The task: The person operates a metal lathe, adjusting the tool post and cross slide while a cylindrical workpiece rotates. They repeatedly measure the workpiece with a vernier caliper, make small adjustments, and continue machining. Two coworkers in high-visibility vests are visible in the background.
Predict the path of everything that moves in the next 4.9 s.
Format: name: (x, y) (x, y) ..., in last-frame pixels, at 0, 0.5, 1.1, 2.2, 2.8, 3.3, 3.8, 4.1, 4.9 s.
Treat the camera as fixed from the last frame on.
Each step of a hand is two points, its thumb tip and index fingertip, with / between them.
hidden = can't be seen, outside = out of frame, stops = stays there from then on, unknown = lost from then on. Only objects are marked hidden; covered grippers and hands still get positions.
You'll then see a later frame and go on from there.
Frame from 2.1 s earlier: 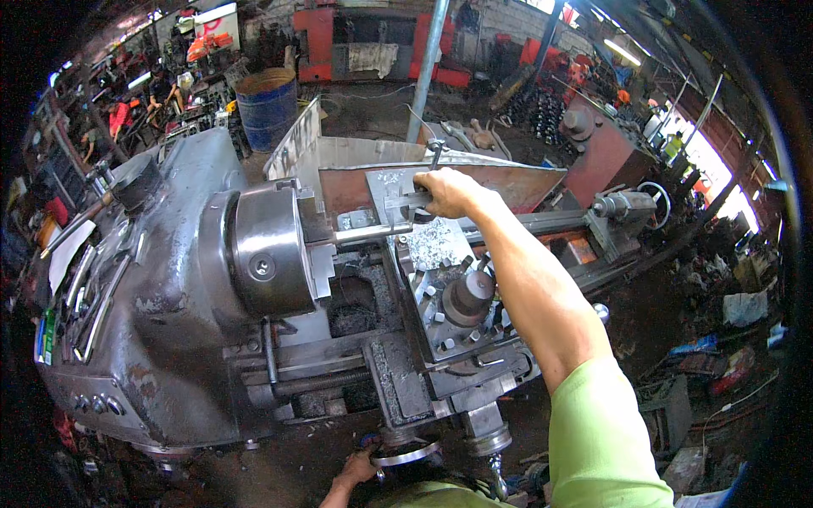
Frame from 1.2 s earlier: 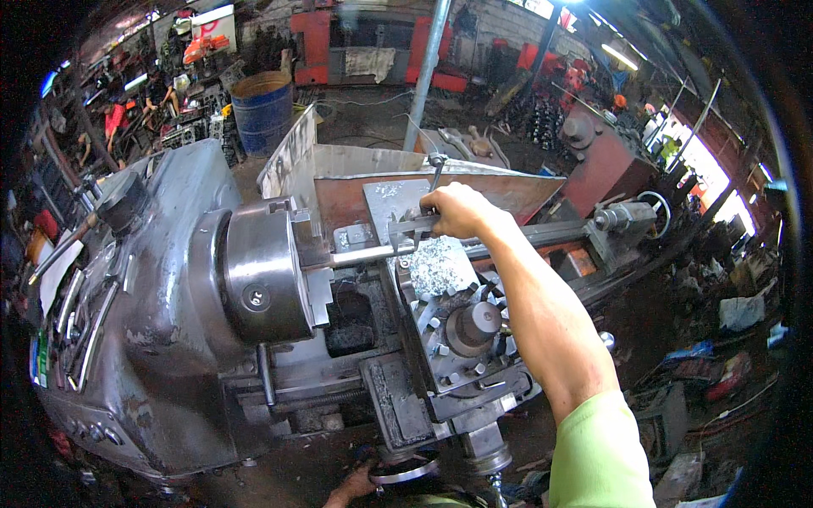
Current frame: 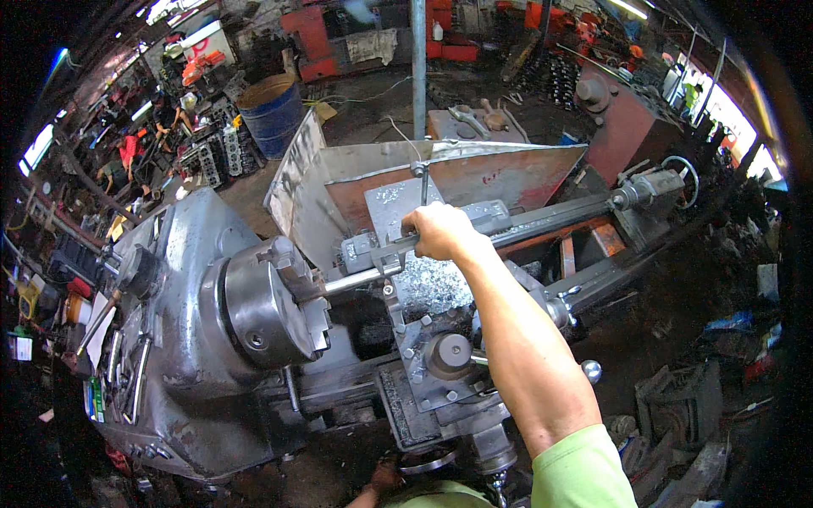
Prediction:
vernier caliper: (403, 245) (402, 245) (402, 245) (403, 245) (364, 233) (498, 422) (492, 416) stops
spindle control lever: hidden hidden hidden hidden hidden hidden hidden (576, 357) (551, 398)
left hand: (405, 472)/(401, 457) (403, 479)/(399, 466) (401, 480)/(399, 463) (402, 476)/(389, 470) (382, 470)/(374, 464) (362, 482)/(353, 479) (392, 499)/(377, 497) outside (320, 486)/(310, 479)

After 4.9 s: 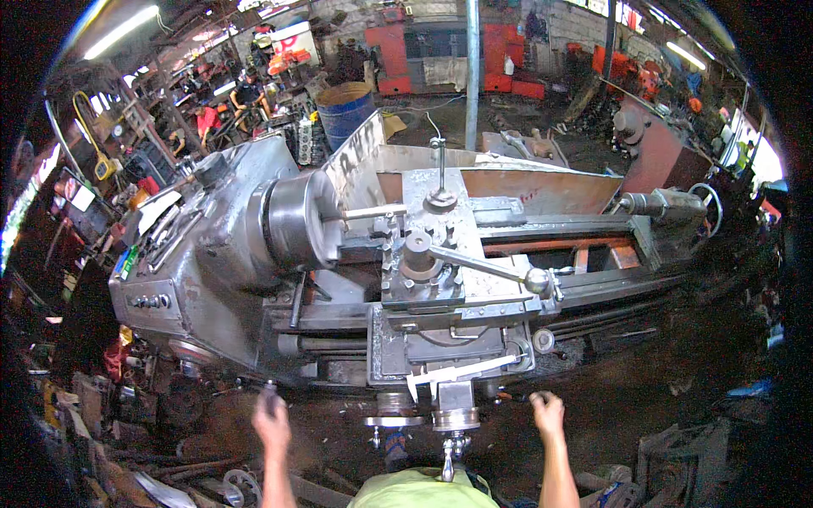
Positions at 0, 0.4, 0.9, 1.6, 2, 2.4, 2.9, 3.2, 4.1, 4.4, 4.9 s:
cross-slide ball crank handle: (453, 447) (452, 445) (471, 446) (453, 443) (460, 446) (459, 446) (461, 448) (455, 453) (461, 443) stops
spindle control lever: (531, 398) (512, 396) stops
left hand: (278, 401)/(273, 392) (185, 285)/(171, 274) (185, 288)/(172, 276) (185, 289)/(171, 278) (185, 290)/(172, 278) (184, 291)/(171, 278) (185, 290)/(171, 278) (185, 290)/(172, 279) (186, 287)/(171, 277) (294, 382)/(286, 368) (383, 443)/(370, 438)
right hand: (533, 397)/(541, 392) (446, 459)/(480, 435) (479, 453)/(486, 446) (464, 457)/(481, 439) (478, 459)/(480, 444) (479, 457)/(477, 442) (481, 452)/(480, 450) (442, 467)/(451, 473) (477, 452)/(486, 456) (471, 452)/(482, 455) (488, 457)/(490, 448)

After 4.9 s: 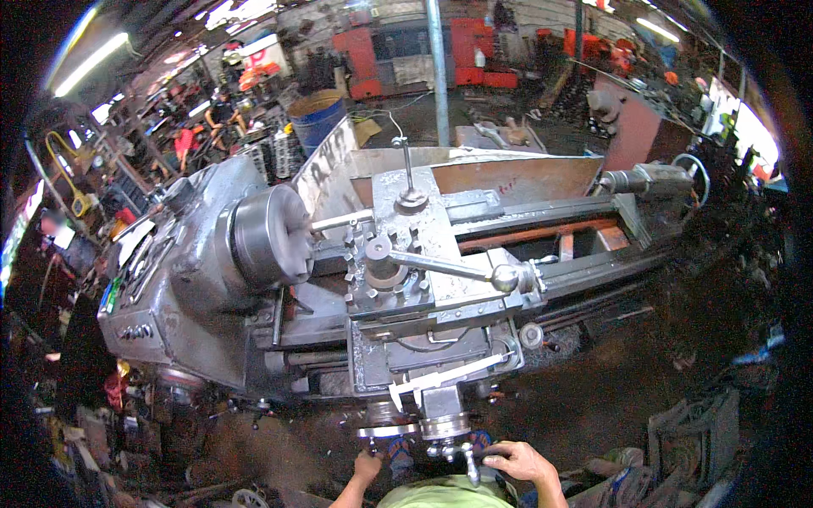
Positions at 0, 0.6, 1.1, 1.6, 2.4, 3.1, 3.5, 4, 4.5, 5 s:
steel carriage handwheel: (386, 431) (387, 432) (398, 433) (394, 433) (403, 436) (405, 432) stops
cross-slide ball crank handle: (455, 451) (454, 451) (454, 451) (454, 451) (454, 451) (457, 449) (478, 449) (451, 452) (458, 452) (460, 452)
left hand: (381, 452)/(368, 448) (385, 446)/(366, 445) (383, 442)/(378, 443) (374, 446)/(372, 451) (387, 451)/(384, 454) (380, 455)/(367, 445) (384, 438)/(381, 426) (375, 433)/(373, 422) (376, 437)/(375, 432) (377, 436)/(375, 429)
right hand: (485, 461)/(486, 451) (542, 464)/(550, 458) (525, 483)/(535, 480) (524, 478)/(535, 477) (532, 444)/(539, 444) (473, 455)/(490, 432) (453, 457)/(463, 452) (445, 461)/(480, 440) (451, 463)/(474, 451) (458, 464)/(474, 452)

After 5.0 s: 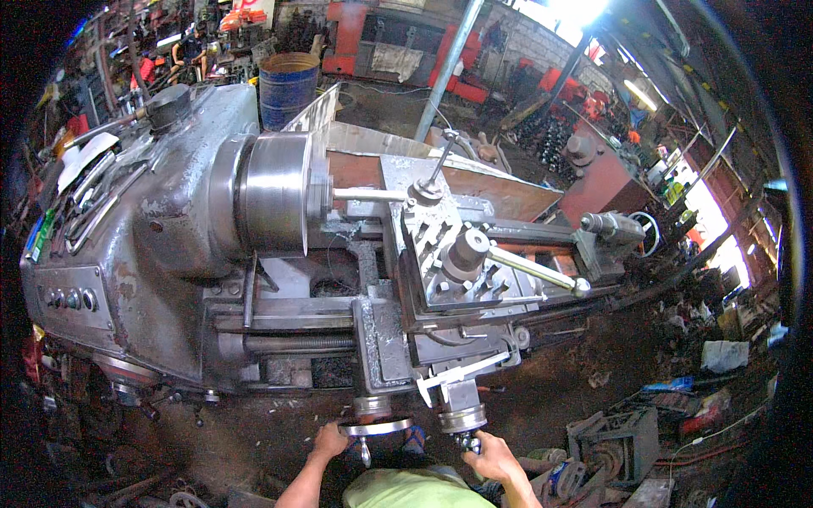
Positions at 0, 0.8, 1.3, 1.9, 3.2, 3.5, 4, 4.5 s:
steel carriage handwheel: (375, 427) (370, 410) hidden hidden (369, 411) (364, 408) stops
left hand: (346, 433)/(340, 426) (357, 422)/(352, 415) (362, 412)/(357, 409) (377, 422)/(373, 415) (357, 423)/(351, 421) stops
right hand: (466, 455)/(473, 443) (481, 444)/(467, 435) (479, 439)/(466, 433) (475, 437)/(461, 428) (516, 273)/(531, 265) stops

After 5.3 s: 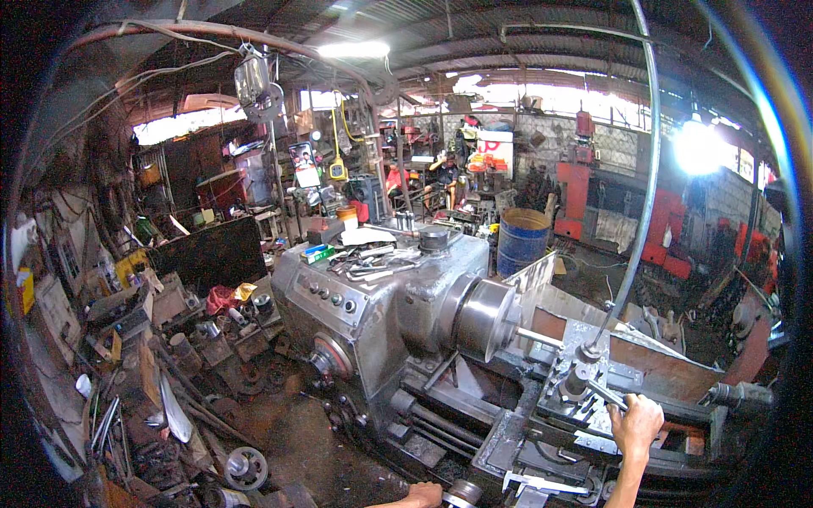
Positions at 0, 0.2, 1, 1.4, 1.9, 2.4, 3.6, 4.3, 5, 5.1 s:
steel carriage handwheel: (456, 500) (455, 499) (452, 498) (452, 496) (453, 499) (449, 505) (437, 505) (438, 506) (449, 501) (450, 500)
left hand: (438, 496)/(434, 495) (438, 495)/(434, 494) (438, 495)/(435, 494) (438, 494)/(434, 493) (437, 497)/(432, 495) (426, 497)/(420, 491) (418, 497)/(408, 488) (417, 499)/(409, 490) (429, 498)/(425, 495) (433, 497)/(427, 494)

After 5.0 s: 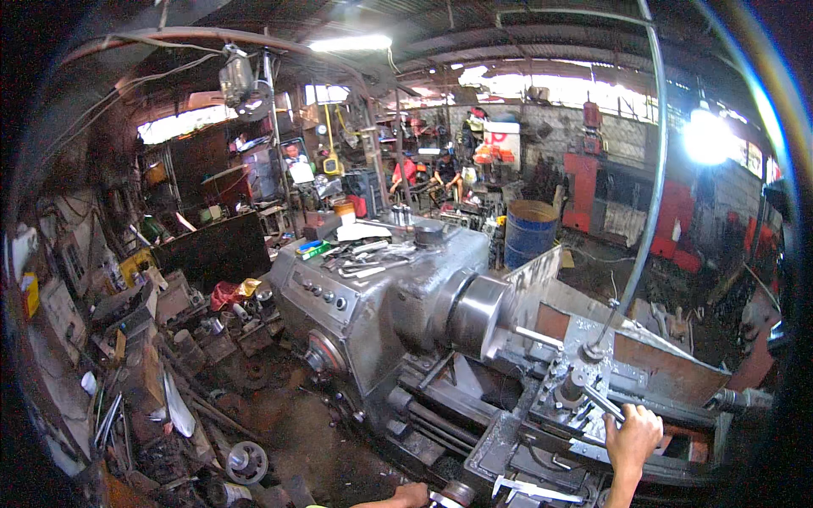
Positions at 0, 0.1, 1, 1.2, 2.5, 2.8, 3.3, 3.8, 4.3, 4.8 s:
left hand: (424, 496)/(420, 493) (428, 495)/(423, 492) (432, 493)/(428, 493) (430, 493)/(427, 494) (411, 491)/(405, 486) (410, 490)/(405, 485) (408, 491)/(405, 487) (409, 489)/(406, 484) (428, 504)/(433, 497) outside/(441, 503)
right hand: (611, 420)/(625, 413) (611, 419)/(625, 415) (612, 417)/(627, 415) (612, 417)/(627, 416) (601, 417)/(618, 413) (601, 417)/(618, 413) (602, 418)/(617, 415) (601, 417)/(617, 414) outside/(592, 502) outside

